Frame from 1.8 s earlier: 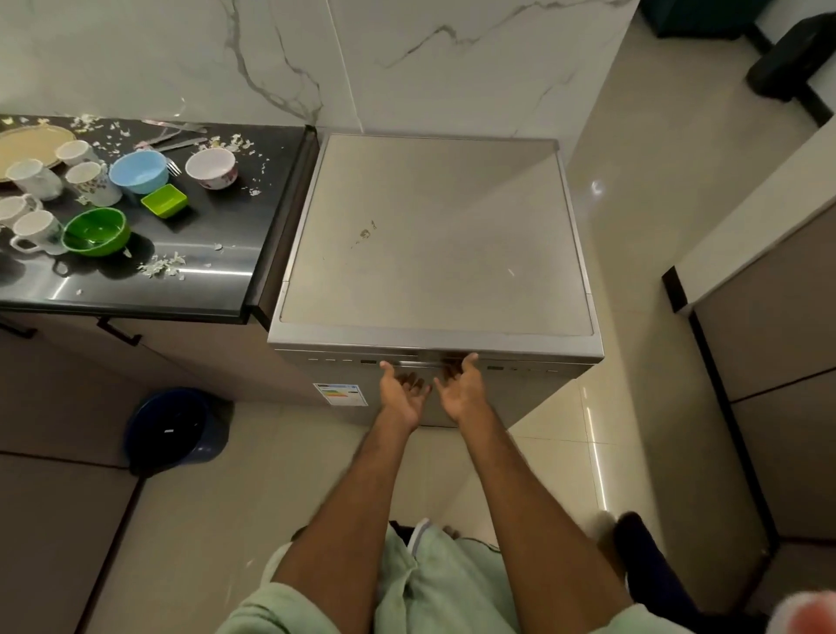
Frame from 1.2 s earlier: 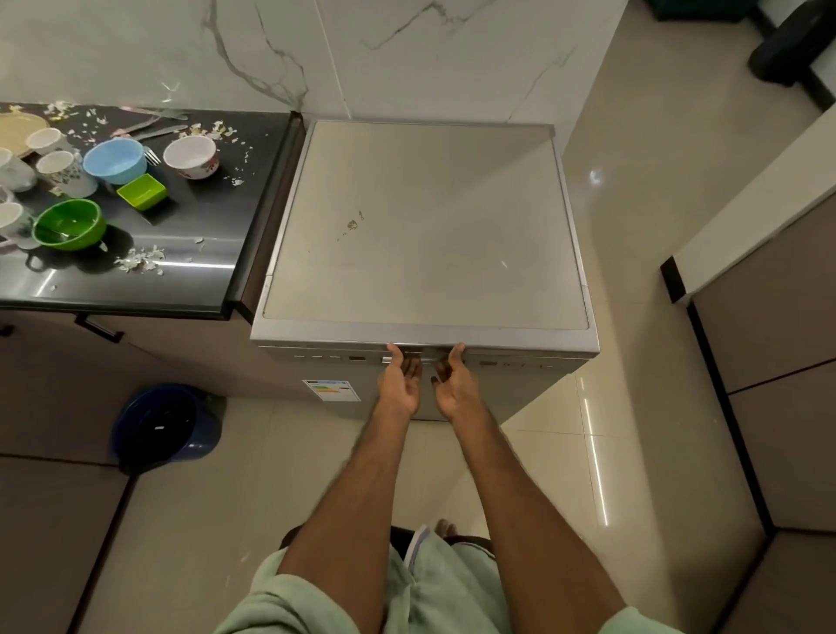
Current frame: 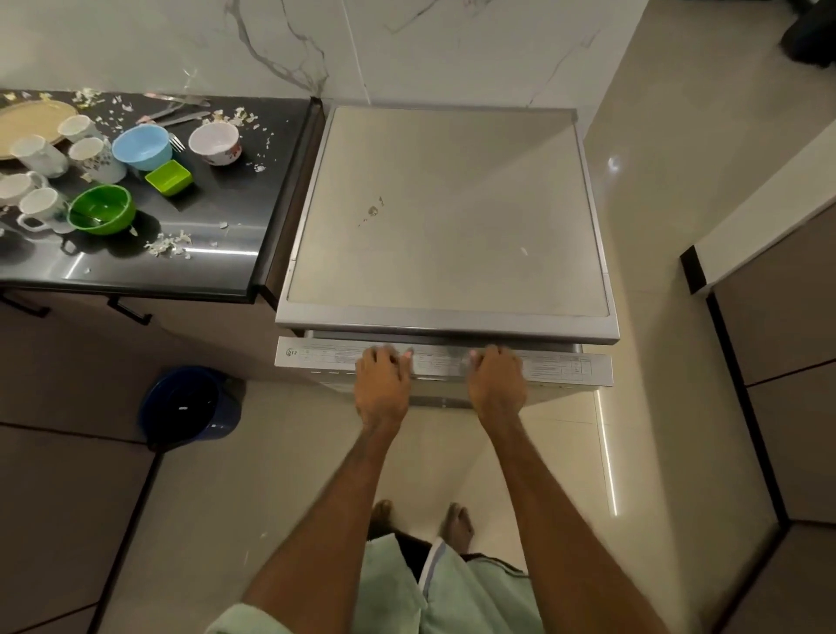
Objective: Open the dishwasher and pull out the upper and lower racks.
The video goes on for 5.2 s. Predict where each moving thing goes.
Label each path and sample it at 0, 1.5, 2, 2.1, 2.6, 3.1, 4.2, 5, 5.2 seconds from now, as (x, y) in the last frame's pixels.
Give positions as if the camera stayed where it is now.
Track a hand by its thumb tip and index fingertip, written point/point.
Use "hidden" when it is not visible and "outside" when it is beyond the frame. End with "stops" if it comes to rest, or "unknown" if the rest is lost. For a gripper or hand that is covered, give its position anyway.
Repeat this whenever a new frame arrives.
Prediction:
silver dishwasher door: (441, 374) (428, 518) (431, 529) (431, 529) (432, 519) (427, 536) stops
lower wire rack with cutlery basket: hidden (438, 365) (438, 365) (438, 365) (438, 365) (438, 365) (438, 355) (436, 372) (433, 393)
left hand: (408, 349)/(396, 365) (415, 616)/(396, 558) outside/(399, 594) outside/(400, 593) (403, 631)/(403, 587) (414, 563)/(412, 549) (415, 439)/(407, 418) stops
right hand: (477, 350)/(485, 359) (423, 594)/(433, 551) (430, 628)/(428, 591) (432, 627)/(427, 593) (436, 621)/(427, 587) (426, 566)/(422, 550) (444, 390)/(447, 369) (449, 397)/(453, 394) (446, 421)/(451, 418)

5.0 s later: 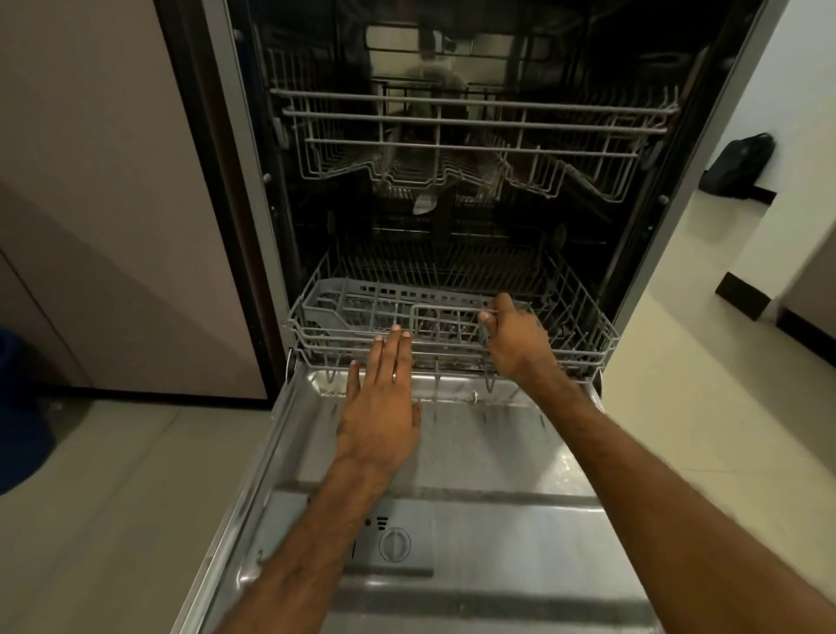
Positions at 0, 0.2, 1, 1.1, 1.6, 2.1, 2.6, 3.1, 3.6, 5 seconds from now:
lower wire rack with cutlery basket: (451, 303) (449, 325) (459, 347) (461, 352) (461, 394) (458, 396) (452, 433) (468, 497) (467, 477) (461, 532)
left hand: (419, 393)/(400, 328) (411, 392)/(393, 329) (431, 385)/(393, 426) (432, 384)/(393, 426) (382, 348)/(371, 357) (272, 380)/(251, 394) (252, 426)/(223, 447) (192, 566)/(167, 553) (243, 570)/(188, 499) (449, 136)/(436, 90)
right hand: (485, 311)/(491, 314) (487, 339)/(494, 347) (500, 414)/(514, 425) (500, 418)/(514, 429) (526, 410)/(522, 399) (649, 416)/(652, 399) (685, 470)/(685, 428) (759, 601)/(750, 506) (696, 573)/(735, 465) (553, 127)/(539, 94)

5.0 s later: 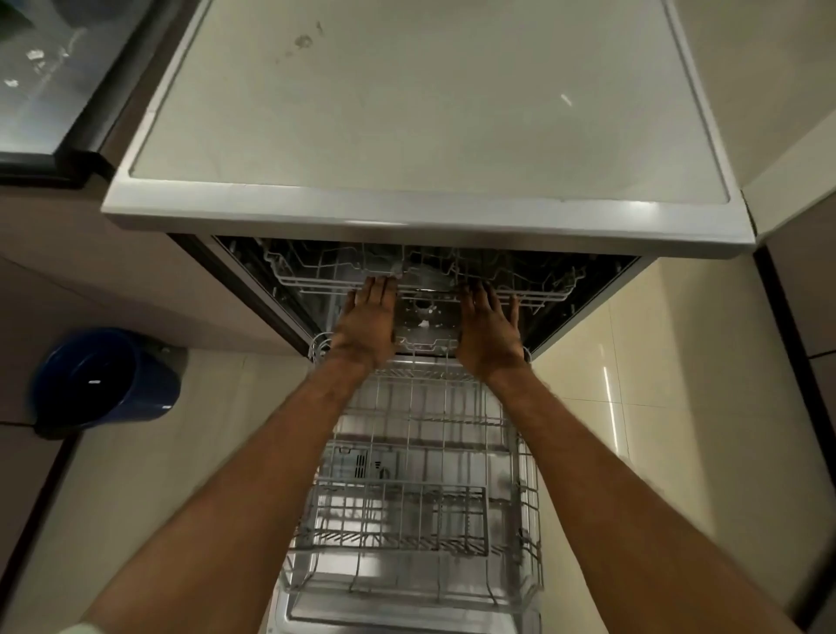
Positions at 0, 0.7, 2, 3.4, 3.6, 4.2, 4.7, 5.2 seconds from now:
upper wire dishwasher rack: (425, 272) (417, 319) (420, 356) (415, 423) (411, 417) (412, 446) (402, 460) (404, 453)
left hand: (395, 332)/(388, 272) (386, 449)/(374, 382) (344, 492)/(369, 466) (329, 616)/(368, 571) (299, 629)/(348, 564) outside/(338, 615) outside/(325, 633) outside/(334, 622)
right hand: (465, 332)/(466, 280) (472, 456)/(467, 386) (466, 480)/(475, 469) (459, 611)/(474, 581) (451, 620)/(456, 574) outside/(455, 631) outside outside

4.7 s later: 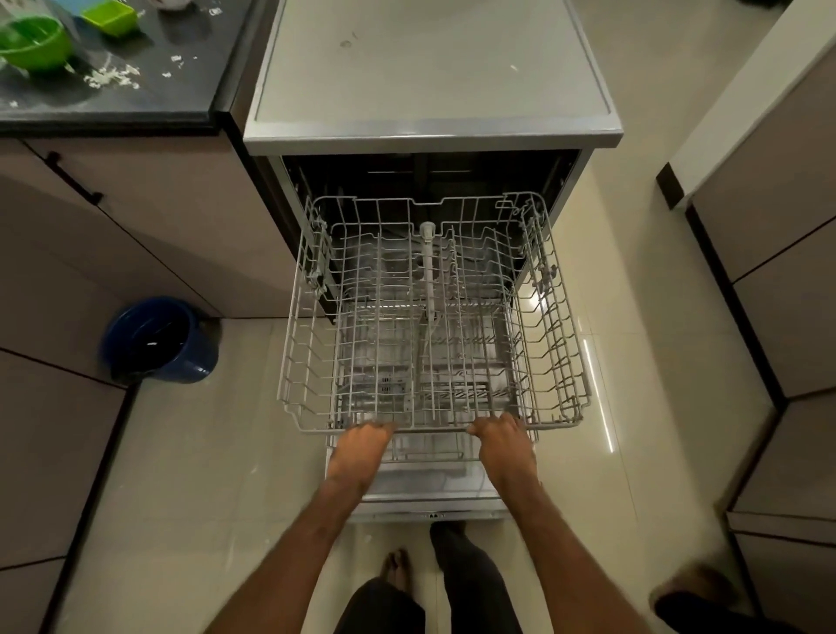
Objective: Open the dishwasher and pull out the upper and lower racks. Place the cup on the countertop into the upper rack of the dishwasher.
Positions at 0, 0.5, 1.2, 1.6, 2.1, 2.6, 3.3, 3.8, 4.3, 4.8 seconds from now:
upper wire dishwasher rack: (431, 314) (431, 315) (430, 315) (422, 296) stops
left hand: (363, 439)/(394, 410) (370, 433)/(398, 408) (372, 436)/(401, 408) (377, 463)/(386, 414) (370, 414)/(354, 366) (169, 327)/(142, 276) outside outside outside outside
right hand: (489, 429)/(472, 414) (489, 429)/(474, 416) (493, 436)/(477, 414) (485, 449)/(482, 407) (438, 412)/(433, 381) (234, 311)/(228, 284) outside outside outside outside

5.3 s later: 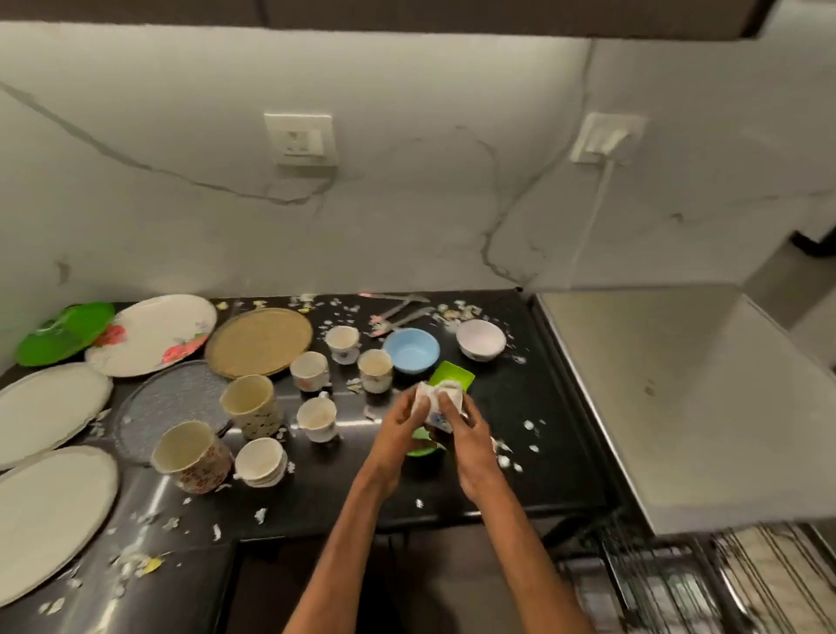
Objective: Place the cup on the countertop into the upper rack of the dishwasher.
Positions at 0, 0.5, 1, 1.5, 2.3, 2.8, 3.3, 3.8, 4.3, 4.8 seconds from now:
small white cup with blue print: (440, 404) (622, 459) (784, 522) outside outside outside outside outside stops
left hand: (431, 401)/(434, 390) (670, 475)/(620, 446) outside/(774, 495) outside outside outside outside outside outside (720, 561)/(714, 559)
right hand: (437, 398)/(437, 388) (660, 459)/(647, 448) (816, 529)/(799, 511) outside outside outside outside outside outside (728, 544)/(717, 526)

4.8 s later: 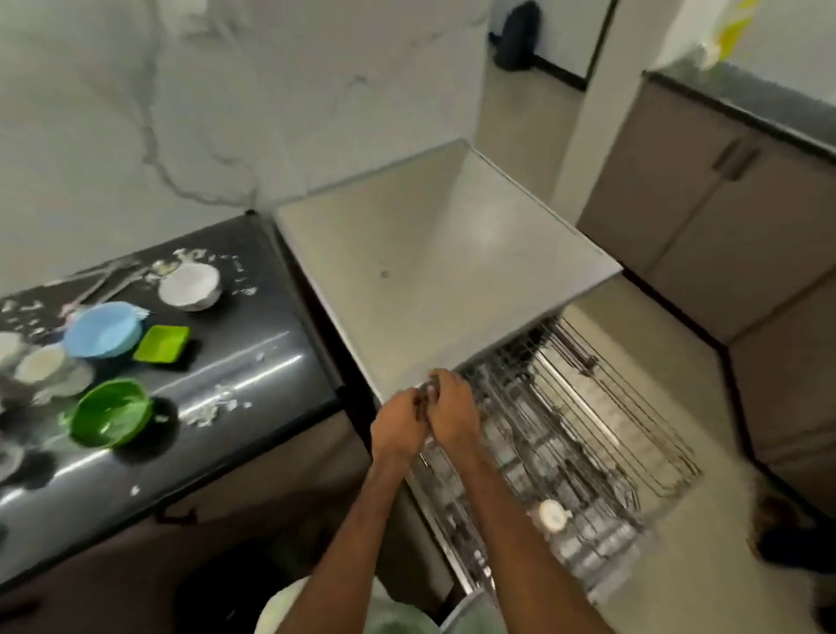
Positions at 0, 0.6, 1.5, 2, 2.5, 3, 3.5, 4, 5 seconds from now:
small white cup with blue flowers: hidden outside outside (156, 304) (435, 325) (526, 438) (535, 479) stops
left hand: (423, 405)/(424, 404) (104, 362)/(111, 364) outside (167, 306)/(175, 293) (436, 349)/(428, 310) (523, 457)/(522, 428) (530, 493)/(540, 470) (534, 493)/(545, 464) (534, 498)/(533, 470)
right hand: (433, 386)/(430, 375) (144, 378)/(143, 362) outside (158, 331)/(181, 289) (427, 347)/(449, 318) (522, 458)/(536, 443) (549, 513)/(565, 506) (551, 510)/(566, 506) (536, 526)/(554, 507)

